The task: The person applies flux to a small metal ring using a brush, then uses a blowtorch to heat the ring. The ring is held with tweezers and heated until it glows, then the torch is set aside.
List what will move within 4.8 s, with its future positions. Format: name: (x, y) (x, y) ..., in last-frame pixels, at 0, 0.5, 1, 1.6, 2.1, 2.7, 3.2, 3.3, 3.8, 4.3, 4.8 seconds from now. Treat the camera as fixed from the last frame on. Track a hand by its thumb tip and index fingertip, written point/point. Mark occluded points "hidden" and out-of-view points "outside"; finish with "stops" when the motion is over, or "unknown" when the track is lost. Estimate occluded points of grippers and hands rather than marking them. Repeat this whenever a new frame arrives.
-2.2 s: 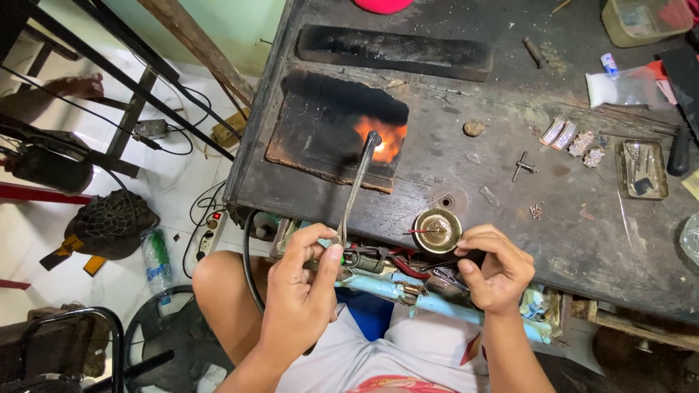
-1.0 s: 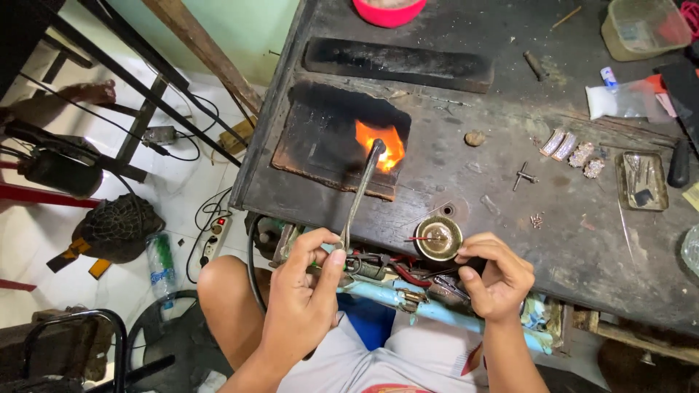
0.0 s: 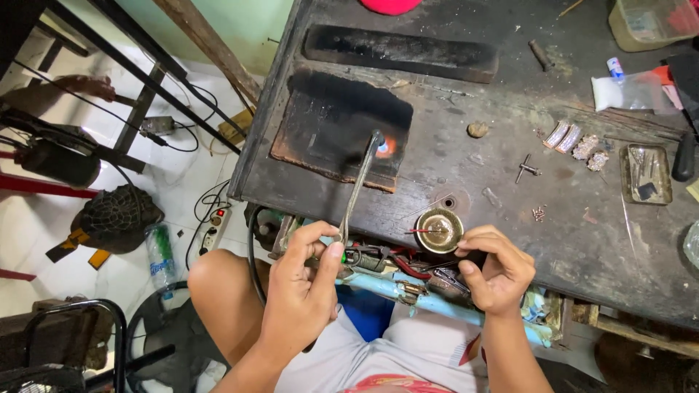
right hand: (463, 260)/(461, 247) (463, 259)/(461, 247) (461, 260)/(460, 247) (461, 261)/(460, 248) (463, 261)/(461, 249) (462, 260)/(460, 249) (449, 280)/(442, 261) (389, 320)/(384, 285) outside/(291, 337) outside/(296, 327) outside/(295, 329)

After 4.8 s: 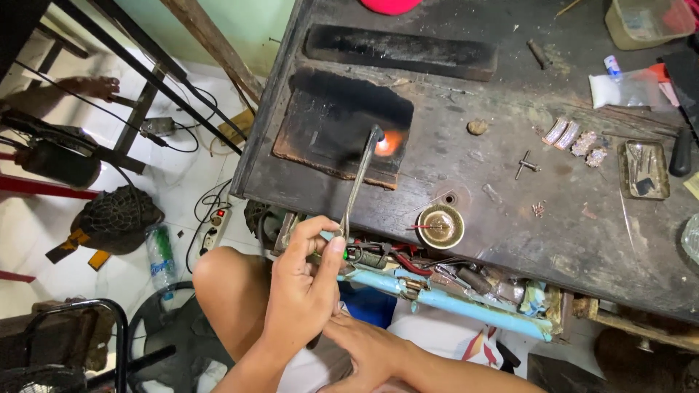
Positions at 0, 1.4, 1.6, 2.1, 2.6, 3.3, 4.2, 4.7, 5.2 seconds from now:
right hand: (321, 392)/(299, 324) (464, 246)/(472, 216) stops

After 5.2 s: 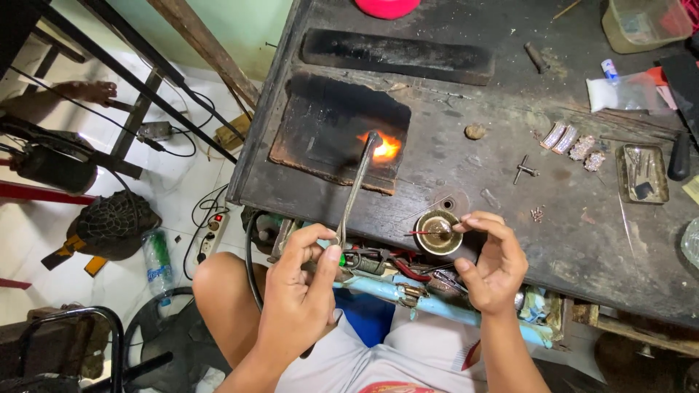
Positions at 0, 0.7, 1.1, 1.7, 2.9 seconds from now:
metal gas blowtorch with hose: (342, 224) (344, 228) (350, 228) (346, 225) (363, 229)
left hand: (334, 253)/(335, 238) (339, 258)/(339, 244) (342, 256)/(345, 244) (339, 253)/(341, 239) (351, 254)/(358, 242)

